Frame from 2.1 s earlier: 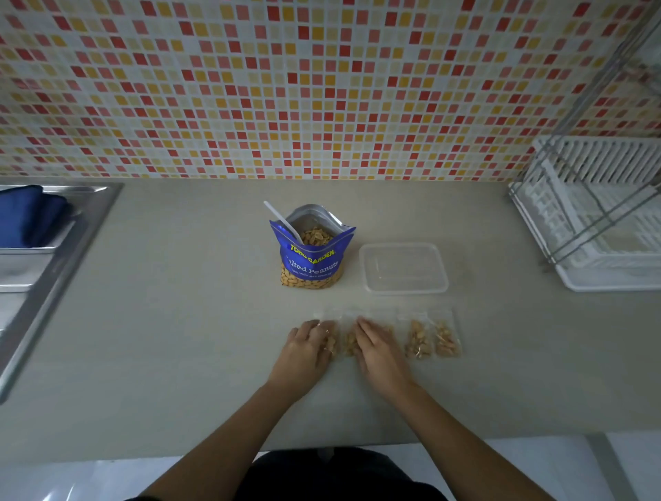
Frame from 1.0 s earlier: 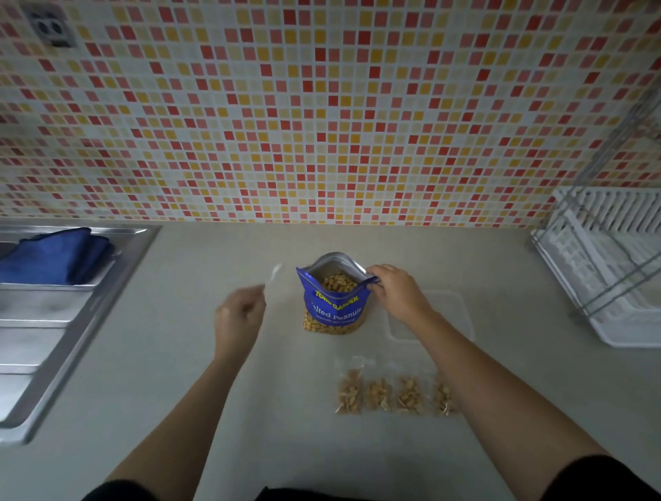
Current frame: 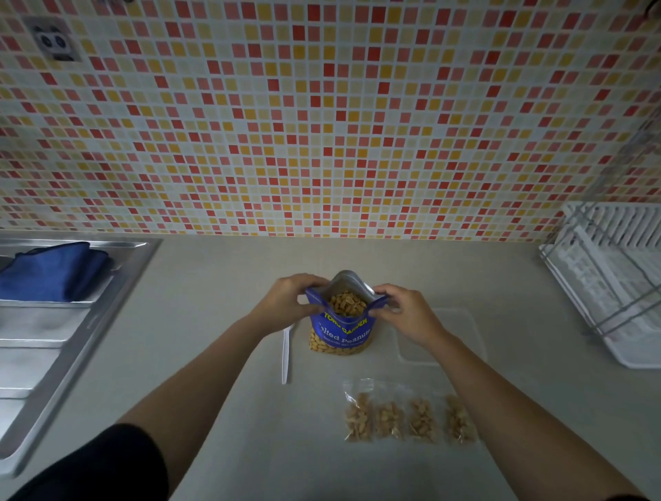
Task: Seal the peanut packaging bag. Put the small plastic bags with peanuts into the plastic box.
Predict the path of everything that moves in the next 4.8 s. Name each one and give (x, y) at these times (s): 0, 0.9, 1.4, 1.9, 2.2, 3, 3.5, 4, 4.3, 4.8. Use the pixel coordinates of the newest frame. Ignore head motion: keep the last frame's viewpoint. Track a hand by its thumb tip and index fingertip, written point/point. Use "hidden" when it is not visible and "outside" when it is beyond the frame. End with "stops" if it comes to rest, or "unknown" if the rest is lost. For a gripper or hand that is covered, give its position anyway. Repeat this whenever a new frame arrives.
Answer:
small clear bag of peanuts: (358, 412) (358, 412) (358, 412) (358, 412) (358, 412) (358, 412) (358, 412) (352, 407) (358, 404) (372, 406)
left hand: (320, 303)/(324, 281) (370, 303)/(366, 299) (367, 296)/(361, 296) (321, 293)/(318, 290) (300, 295)/(297, 294) (327, 295)/(325, 282) (342, 387)/(341, 371) (350, 391)/(350, 383) (360, 383)/(362, 385) (352, 383)/(345, 388)
right hand: (370, 313)/(370, 297) (378, 302)/(379, 303) (379, 303)/(378, 302) (379, 301)/(378, 299) (372, 299)/(372, 299) (340, 300)/(342, 288) (370, 381)/(367, 371) (368, 389)/(369, 384) (367, 380)/(366, 381) (381, 381)/(380, 384)

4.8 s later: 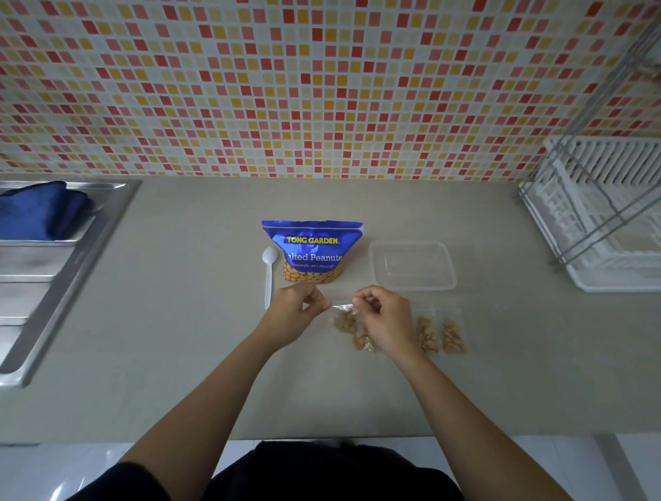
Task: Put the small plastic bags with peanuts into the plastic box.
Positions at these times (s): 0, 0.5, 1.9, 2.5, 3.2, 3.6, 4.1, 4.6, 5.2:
small clear bag of peanuts: (344, 317) (326, 337) stops
small clear bag of peanuts: (392, 332) (392, 332) (392, 332) (392, 332) (392, 332) (389, 335) (387, 325) (380, 313) (377, 313)
left hand: (327, 300)/(321, 305) (322, 329)/(319, 323) (356, 297)/(359, 299) (354, 309)/(353, 313) (343, 337)/(341, 340) (340, 331)/(329, 318) (370, 311)/(357, 298) (369, 289)/(373, 289) (374, 286)/(374, 287)
right hand: (354, 300)/(353, 301) (370, 310)/(359, 292) (365, 299)/(360, 302) (375, 305)/(373, 308) (398, 316)/(401, 301) (396, 321)/(399, 307) (398, 318)/(400, 302) (393, 296)/(393, 293) (385, 287)/(383, 289)

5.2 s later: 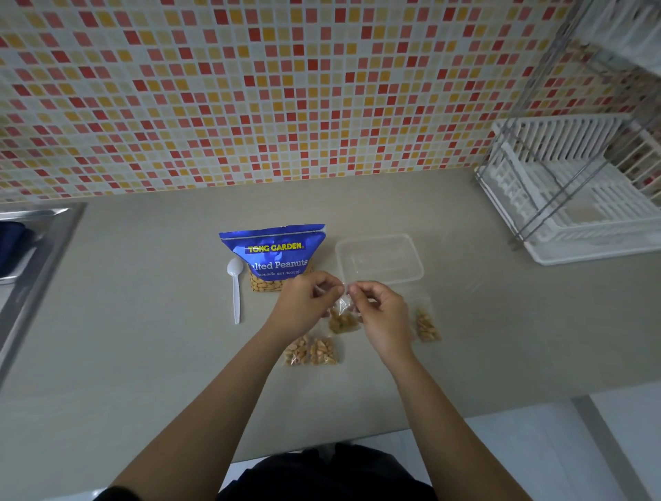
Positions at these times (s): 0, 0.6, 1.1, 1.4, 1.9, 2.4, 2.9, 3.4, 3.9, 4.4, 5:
small clear bag of peanuts: (343, 315) (361, 300) (413, 316) (377, 333) (374, 318) stops
small clear bag of peanuts: (403, 329) (403, 329) (403, 329) (403, 329) (400, 323) (394, 324) (394, 322) (398, 324) (366, 334) stops
small clear bag of peanuts: (426, 322) (426, 322) (426, 322) (426, 322) (426, 322) (426, 322) (426, 322) (426, 322) (426, 322) (406, 328) (399, 334)
left hand: (339, 287)/(340, 289) (344, 281)/(341, 284) (383, 323)/(369, 306) (349, 332)/(342, 324) (341, 332)/(328, 326) (376, 302)/(382, 304) (383, 296)/(382, 302) (375, 300)/(370, 307) (361, 334)/(357, 327) (365, 318)/(355, 308) (390, 306)/(388, 308)
right hand: (351, 287)/(348, 289) (369, 278)/(366, 282) (395, 287)/(394, 289) (397, 312)/(392, 307) (397, 329)/(389, 320) (392, 306)/(401, 293) (397, 294)/(393, 301) (403, 292)/(400, 299) (426, 314)/(427, 303) (407, 327)/(410, 313) (396, 304)/(394, 306)

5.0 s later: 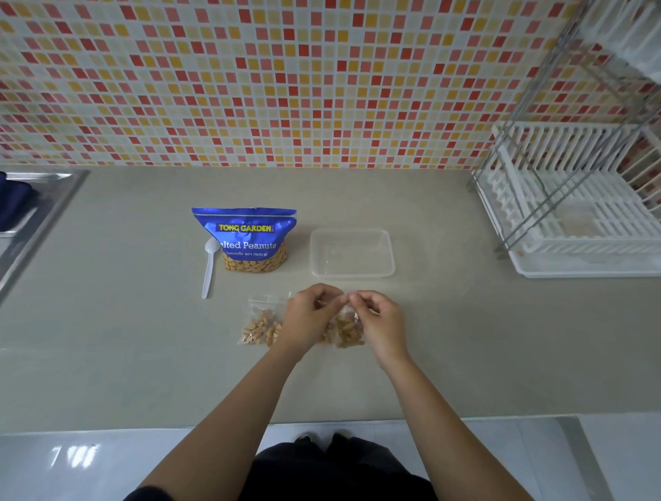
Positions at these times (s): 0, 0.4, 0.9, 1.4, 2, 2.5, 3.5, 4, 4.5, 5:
small clear bag of peanuts: (306, 302) (306, 302) (306, 302) (306, 302) (306, 302) (306, 302) (306, 302) (318, 310) (329, 318) (327, 321)
small clear bag of peanuts: (326, 331) (326, 331) (326, 331) (326, 331) (326, 331) (326, 331) (326, 331) (326, 331) (353, 327) (352, 332)
small clear bag of peanuts: (349, 325) (353, 320) (351, 321) (346, 326) (346, 326) (346, 326) (346, 326) (362, 326) (374, 326) (370, 332)
clear plastic box lid: (352, 252) (352, 252) (352, 252) (352, 252) (350, 251) (372, 249) (424, 281) stops
left hand: (344, 297)/(343, 299) (339, 297)/(334, 302) (339, 331)/(332, 318) (328, 307)/(325, 306) (316, 264)/(309, 263) (320, 246)/(320, 244) (305, 283)/(302, 270) (333, 338)/(334, 339) (335, 332)/(319, 309) (344, 333)/(327, 326)
right hand: (352, 296)/(349, 298) (362, 296)/(358, 299) (364, 297)/(362, 301) (372, 295)/(378, 288) (376, 274)/(392, 260) (406, 260)/(426, 230) (404, 313)/(420, 295) (370, 343)/(359, 322) (364, 344)/(363, 326) (363, 342)/(378, 328)

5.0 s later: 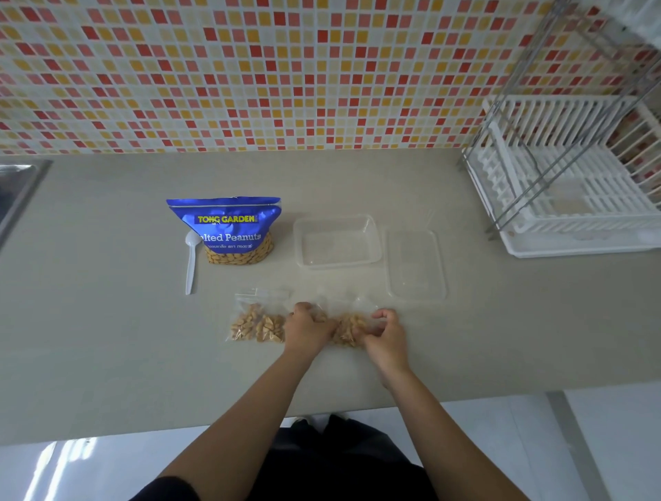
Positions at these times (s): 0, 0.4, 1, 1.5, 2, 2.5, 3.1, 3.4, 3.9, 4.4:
small clear bag of peanuts: (246, 318) (246, 318) (246, 318) (246, 318) (246, 318) (246, 318) (248, 319) (250, 325) (301, 304) (324, 250)
small clear bag of peanuts: (272, 321) (272, 321) (272, 321) (272, 321) (272, 321) (272, 321) (266, 319) (275, 321) (337, 302) (345, 244)
small clear bag of peanuts: (318, 315) (330, 322) (310, 227) (321, 243) (320, 246) (321, 247) (313, 254) (313, 254) (313, 254) hidden
small clear bag of peanuts: (345, 323) (348, 325) (351, 228) (343, 243) (345, 249) (341, 249) (339, 250) (339, 250) (339, 250) hidden
small clear bag of peanuts: (362, 321) (362, 322) (366, 228) (353, 240) (357, 242) (353, 244) (355, 249) (355, 249) (355, 249) hidden
left hand: (336, 323)/(319, 317) (336, 314)/(336, 317) (313, 235)/(316, 236) (315, 249)/(305, 226) (318, 254)/(317, 248) (315, 256)/(328, 250) (238, 328)/(235, 305) (258, 336)/(255, 313) (295, 311)/(296, 290) (315, 254)/(319, 243)
right hand: (356, 332)/(371, 317) (355, 334)/(372, 308) (357, 235)/(378, 214) (344, 246)/(366, 222) (358, 257)/(352, 247) (360, 250)/(350, 241) (269, 327)/(280, 312) (276, 337)/(277, 317) (341, 309)/(340, 288) (357, 253)/(352, 234)

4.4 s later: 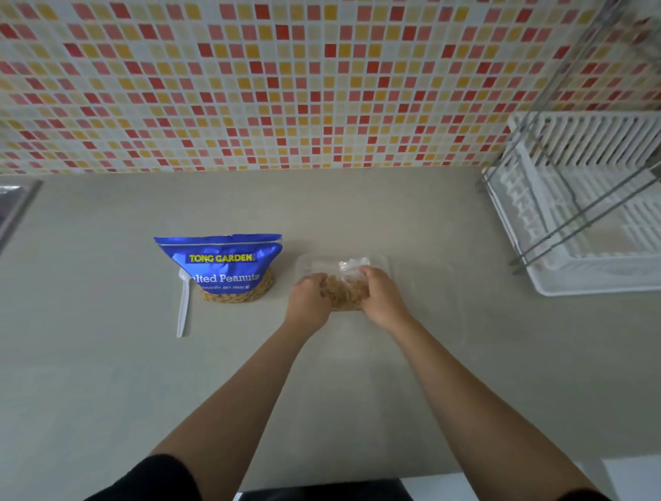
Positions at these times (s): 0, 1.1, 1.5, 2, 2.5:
clear plastic box lid: (433, 304) (452, 276) (367, 281) (345, 287) (343, 289)
left hand: (320, 294)/(324, 279) (307, 294)/(295, 275) (306, 290)/(315, 273) (295, 302)/(294, 285) (299, 296)/(292, 285)
right hand: (367, 292)/(361, 268) (470, 303)/(508, 285) (407, 278)/(417, 262) (382, 277)/(388, 263) (379, 275)/(388, 259)

